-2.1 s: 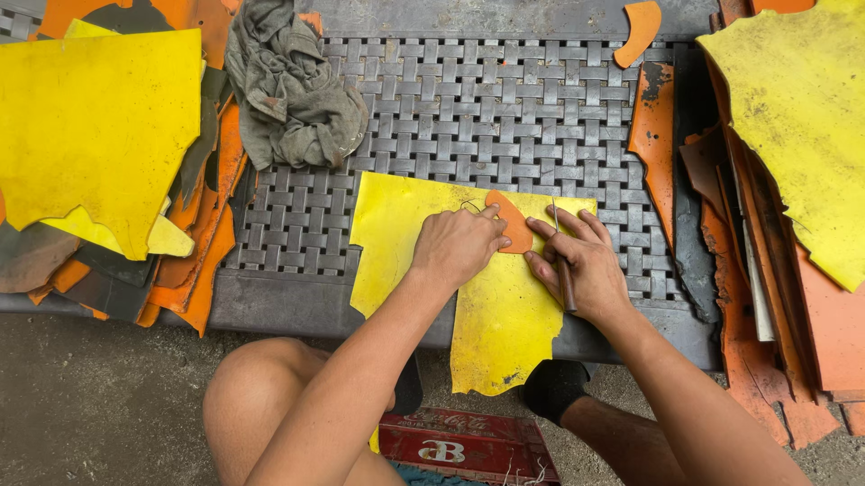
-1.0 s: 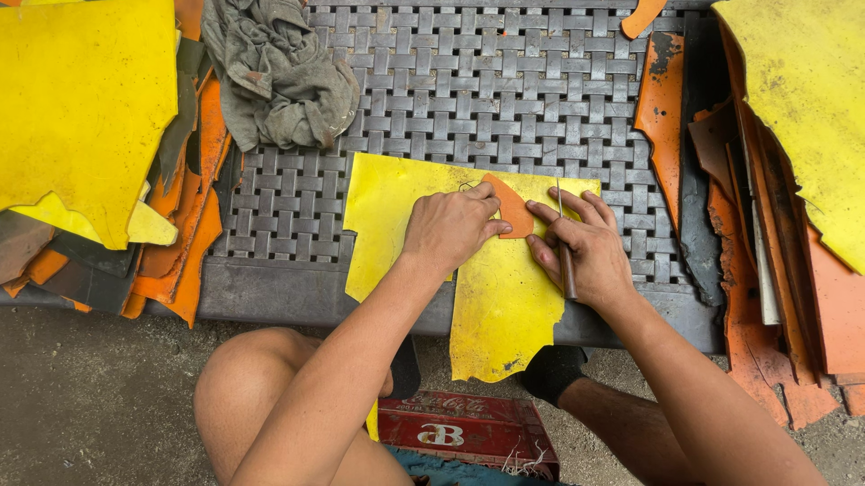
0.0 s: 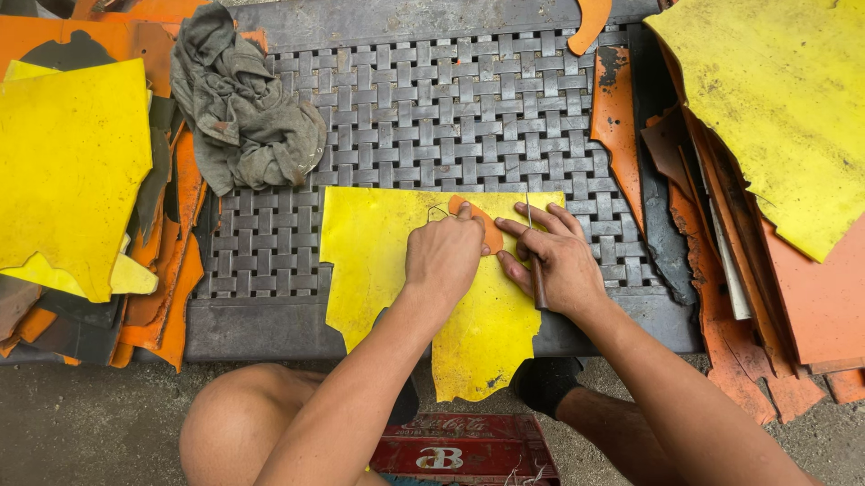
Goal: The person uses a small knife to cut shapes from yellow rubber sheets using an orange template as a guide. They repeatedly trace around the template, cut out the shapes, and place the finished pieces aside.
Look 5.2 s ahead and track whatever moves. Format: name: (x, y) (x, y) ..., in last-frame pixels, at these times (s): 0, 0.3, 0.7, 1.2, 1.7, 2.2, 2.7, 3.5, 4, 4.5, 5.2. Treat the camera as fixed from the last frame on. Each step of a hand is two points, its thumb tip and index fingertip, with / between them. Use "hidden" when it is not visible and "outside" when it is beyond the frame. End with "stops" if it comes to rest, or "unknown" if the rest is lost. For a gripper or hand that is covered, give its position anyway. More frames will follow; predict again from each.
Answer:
curved orange template: (482, 224) (484, 224) (485, 224) (486, 222) (486, 221) (486, 223) (485, 223) (485, 223) (485, 224) (486, 224) (473, 241)
small wooden-handled knife: (537, 267) (537, 269) (538, 268) (539, 268) (540, 267) (539, 267) (540, 267) (541, 267) (540, 267) (540, 267) (590, 160)
right hand: (501, 260)/(527, 264) (503, 259)/(528, 265) (502, 259)/(529, 266) (503, 258)/(527, 264) (504, 256)/(526, 262) (505, 256)/(529, 264) (508, 255)/(529, 263) (507, 258)/(534, 264) (505, 259)/(532, 266) (506, 259)/(532, 266) (534, 141)/(534, 147)

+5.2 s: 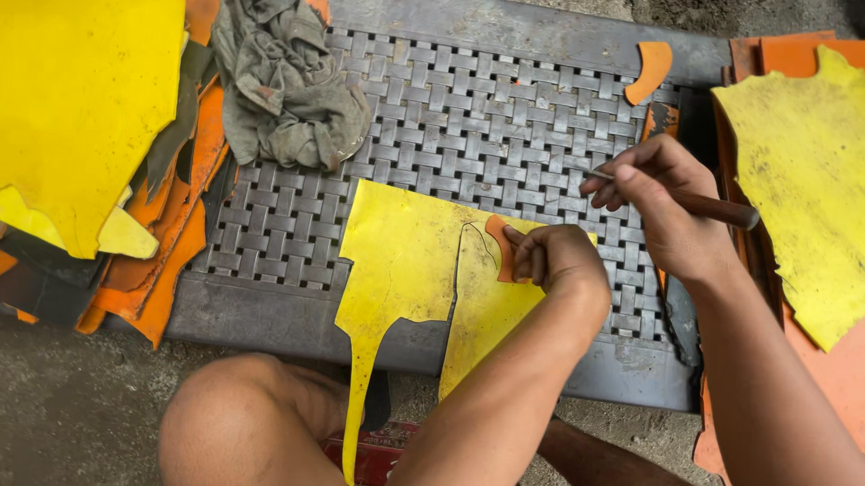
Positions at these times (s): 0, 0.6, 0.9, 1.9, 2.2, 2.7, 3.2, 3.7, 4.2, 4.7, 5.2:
yellow rubber sheet with a slit and thin tail: (457, 281) (457, 281) (457, 281) (457, 281) (457, 281) (457, 281) (456, 272) (467, 230) (472, 219) (473, 223) (480, 222)
curved orange template: (504, 248) (508, 262) (506, 264) (504, 245) (500, 237) (464, 349) (466, 323) (473, 270) (483, 322) (481, 293) (503, 291)
small wooden-handled knife: (683, 200) (501, 204) (474, 221) (497, 153) (669, 161) (649, 333) (573, 311) (579, 281) (586, 272) (589, 264) (626, 354)
left hand: (529, 255)/(514, 230) (536, 250)/(523, 229) (538, 250)/(525, 232) (526, 249)/(513, 227) (533, 261)/(517, 232) (473, 396)/(458, 358) (452, 370)/(453, 333) (440, 317)/(457, 278) (439, 318)/(458, 310) (466, 285)/(490, 262) (484, 323)/(501, 283)
right hand: (628, 166)/(617, 171) (470, 230)/(490, 240) (465, 239)/(485, 235) (470, 177)/(483, 189) (602, 152)/(605, 173) (611, 300)/(608, 273) (544, 349)/(541, 277) (548, 325)/(557, 243) (558, 309)/(560, 231) (560, 290)/(564, 228) (597, 333)/(603, 291)

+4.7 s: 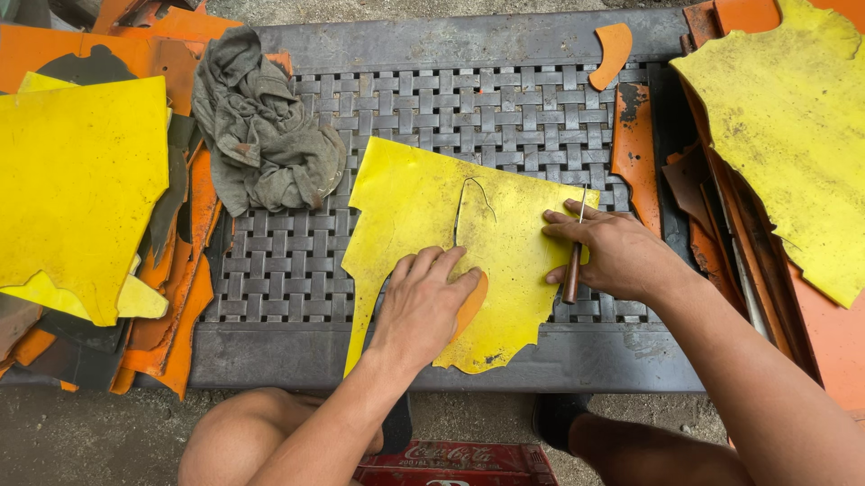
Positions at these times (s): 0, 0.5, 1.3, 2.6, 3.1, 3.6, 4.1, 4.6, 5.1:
curved orange template: (472, 301) (496, 297) (520, 295) (520, 269) (518, 268) (518, 269) (517, 269) (517, 269) (519, 263)
small wooden-handled knife: (574, 258) (618, 338) (540, 355) (538, 307) stops
left hand: (456, 295)/(475, 271) (481, 330)/(493, 289) (506, 328)/(515, 287) (500, 291)/(515, 257) (500, 289)/(515, 255) (456, 289)/(511, 258) (460, 285)/(512, 258) (490, 280)/(513, 260) (498, 286)/(511, 254)
right hand: (549, 287)/(545, 227) (585, 322)/(587, 281) (527, 353)/(532, 294) (513, 309)/(533, 266) stops

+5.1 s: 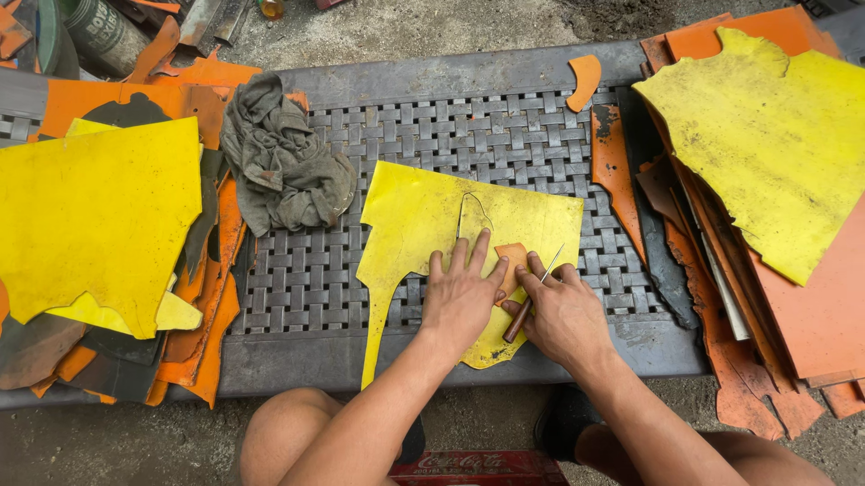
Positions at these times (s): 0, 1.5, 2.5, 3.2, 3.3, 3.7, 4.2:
curved orange template: (511, 267) (518, 266) (517, 268) hidden hidden hidden (505, 291)
small wooden-handled knife: (527, 305) (597, 232) (528, 348) (486, 365) (486, 364) (685, 342) (511, 229)
left hand: (493, 290)/(503, 261) (480, 289)/(504, 262) (497, 277)/(509, 250) (509, 277)/(508, 278) (512, 275)/(509, 278) (515, 282)/(515, 282) (530, 288)/(531, 285)
right hand: (507, 308)/(523, 270) (567, 216)/(550, 236) (513, 306)/(520, 327) (473, 338)/(487, 316) (474, 340)/(486, 320) (655, 282)/(638, 269) (478, 247)/(500, 266)

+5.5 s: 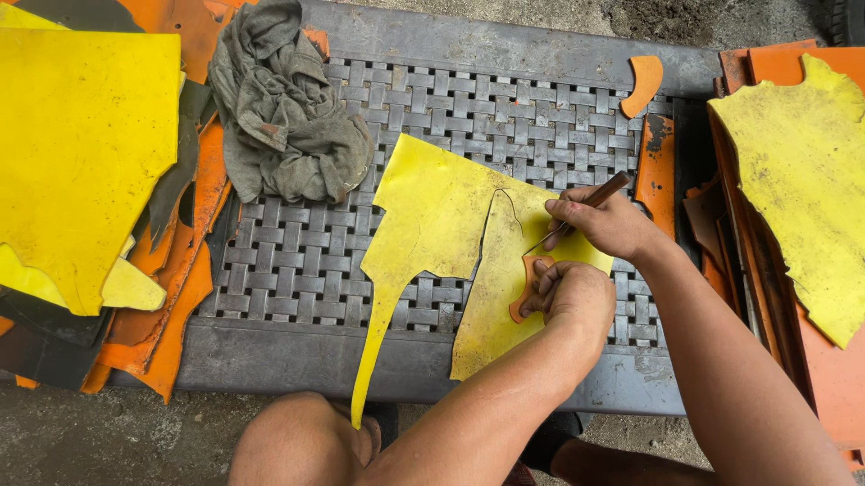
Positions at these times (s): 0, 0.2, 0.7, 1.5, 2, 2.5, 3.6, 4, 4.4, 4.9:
curved orange template: (527, 288) (525, 285) (531, 285) (484, 344) (469, 336) (455, 351) (555, 289) (587, 272) (588, 261) (584, 261)
small wooden-handled knife: (585, 208) (585, 209) (641, 201) (668, 313) (625, 261) (615, 256) (635, 304) (623, 324) (613, 316) (612, 310)
left hand: (561, 300)/(548, 276) (558, 299)/(547, 274) (556, 302)/(550, 287) (489, 387)/(444, 367) (471, 386)/(440, 356) (417, 331)/(429, 320) (549, 321)/(554, 278) (569, 295)/(588, 259) (567, 286)/(587, 246) (565, 288)/(579, 246)
right hand: (555, 205)/(552, 227) (554, 205)/(553, 227) (604, 210)/(613, 227) (642, 321)/(651, 308) (617, 256)/(616, 235) (590, 262)/(616, 229) (613, 295)/(619, 265) (590, 320)/(606, 273) (584, 309)/(596, 269) (582, 306)/(595, 270)

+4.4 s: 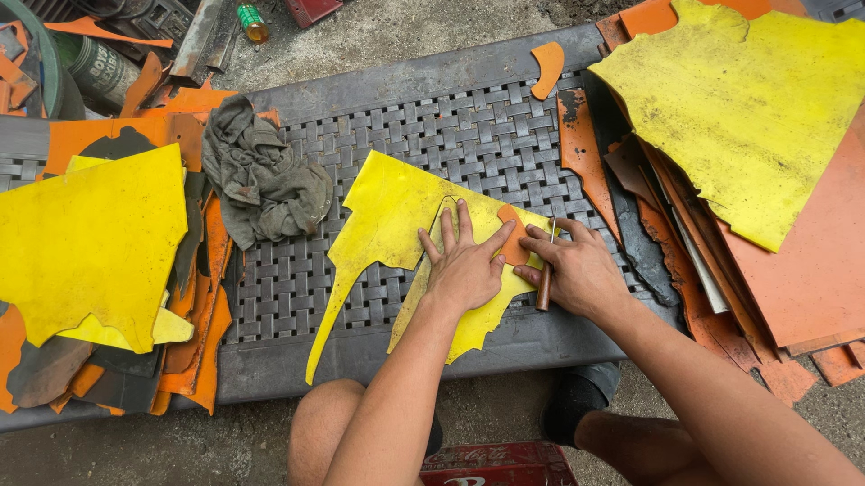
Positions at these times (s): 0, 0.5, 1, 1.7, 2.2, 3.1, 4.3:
curved orange template: (514, 235) (512, 235) (504, 259) (493, 264) (488, 268) (524, 249) (505, 235)
small wooden-handled knife: (546, 275) (544, 271) (539, 286) (537, 290) (519, 284) (547, 241) (534, 265)
left hand: (501, 259)/(513, 223) (501, 261)/(508, 225) (491, 269)/(485, 212) (466, 247)/(456, 217) (391, 207)/(398, 193) (441, 255)/(446, 245) (492, 254)/(499, 227)
right hand: (517, 274)/(526, 240) (515, 272)/(526, 242) (515, 292)/(516, 259) (515, 295)/(519, 266) (497, 294)/(518, 275) (514, 260)/(542, 246) (511, 273)/(521, 237)

